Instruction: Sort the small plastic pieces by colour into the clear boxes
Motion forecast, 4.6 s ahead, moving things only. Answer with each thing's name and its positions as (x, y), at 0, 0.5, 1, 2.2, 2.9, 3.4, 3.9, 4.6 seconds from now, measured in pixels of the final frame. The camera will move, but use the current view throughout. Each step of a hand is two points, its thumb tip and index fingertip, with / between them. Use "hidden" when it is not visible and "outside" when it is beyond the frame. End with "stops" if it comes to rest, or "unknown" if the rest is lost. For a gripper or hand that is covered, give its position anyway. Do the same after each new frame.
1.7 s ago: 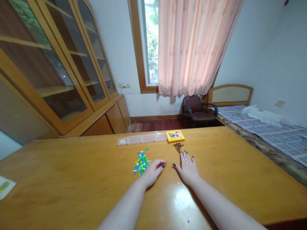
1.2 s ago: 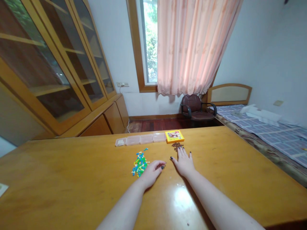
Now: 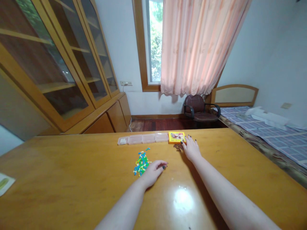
pile of green, blue and yellow plastic pieces: (141, 164) (141, 164) (141, 164) (152, 165) (161, 166) (156, 161) stops
left hand: (164, 169)/(167, 164) (164, 169)/(168, 165) (165, 170)/(168, 166) (155, 166)/(157, 154) (163, 156)/(161, 147) (154, 148)/(156, 145) (150, 147)/(153, 145) (154, 149)/(154, 148)
right hand: (183, 143)/(185, 138) (181, 153)/(184, 145) (178, 157)/(182, 147) (169, 169)/(168, 156) (156, 173)/(157, 152) (158, 156)/(161, 146) stops

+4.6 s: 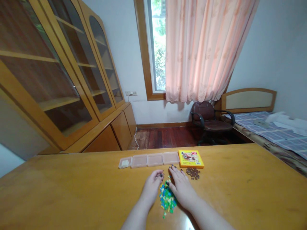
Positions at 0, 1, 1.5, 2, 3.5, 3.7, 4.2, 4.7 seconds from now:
left hand: (162, 176)/(163, 172) (161, 175)/(164, 174) (161, 173)/(163, 176) (162, 173)/(163, 176) (163, 179)/(168, 175) (161, 177)/(166, 173) (163, 180)/(169, 175) (161, 179)/(167, 176)

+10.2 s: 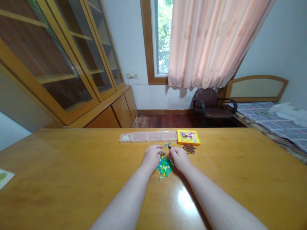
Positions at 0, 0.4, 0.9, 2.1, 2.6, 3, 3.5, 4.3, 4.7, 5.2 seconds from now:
left hand: (158, 153)/(165, 154) (159, 153)/(166, 152) (160, 154)/(166, 150) (159, 151)/(162, 150) (159, 154)/(165, 153) (155, 152)/(160, 150) (157, 153)/(163, 155) (156, 152)/(159, 155) (157, 153)/(158, 157) (158, 154)/(162, 159)
right hand: (171, 148)/(170, 158) (173, 146)/(171, 153) (172, 146)/(169, 151) (173, 146)/(170, 149) (173, 146)/(169, 152) (167, 150)/(165, 157) (168, 150)/(166, 156) (167, 150)/(166, 158) (170, 148)/(167, 155) (171, 148)/(168, 153)

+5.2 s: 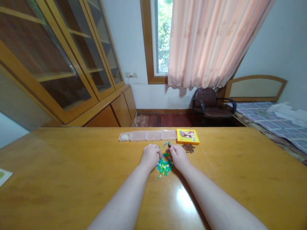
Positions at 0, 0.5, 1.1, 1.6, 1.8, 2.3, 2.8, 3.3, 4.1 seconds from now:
left hand: (157, 153)/(161, 159) (157, 153)/(162, 156) (158, 153)/(162, 157) (157, 153)/(161, 157) (159, 154)/(161, 158) (157, 152)/(161, 156) (156, 151)/(162, 149) (155, 151)/(159, 149) (157, 152)/(163, 147)
right hand: (170, 147)/(167, 153) (168, 147)/(166, 152) (166, 149)/(165, 154) (169, 147)/(167, 153) (167, 148)/(166, 155) (166, 150)/(165, 156) (169, 147)/(167, 152) (166, 151)/(164, 154) (170, 147)/(168, 151)

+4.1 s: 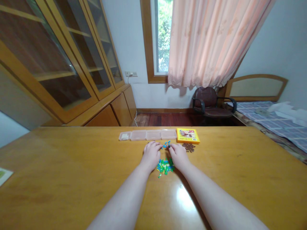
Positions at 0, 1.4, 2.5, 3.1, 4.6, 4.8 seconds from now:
left hand: (157, 151)/(162, 146) (153, 147)/(158, 143) (155, 148)/(160, 146) (156, 152)/(162, 151) (157, 152)/(163, 154) (158, 152)/(164, 150)
right hand: (170, 146)/(168, 150) (158, 172)/(152, 164) (160, 161)/(158, 161) (170, 145)/(168, 150) stops

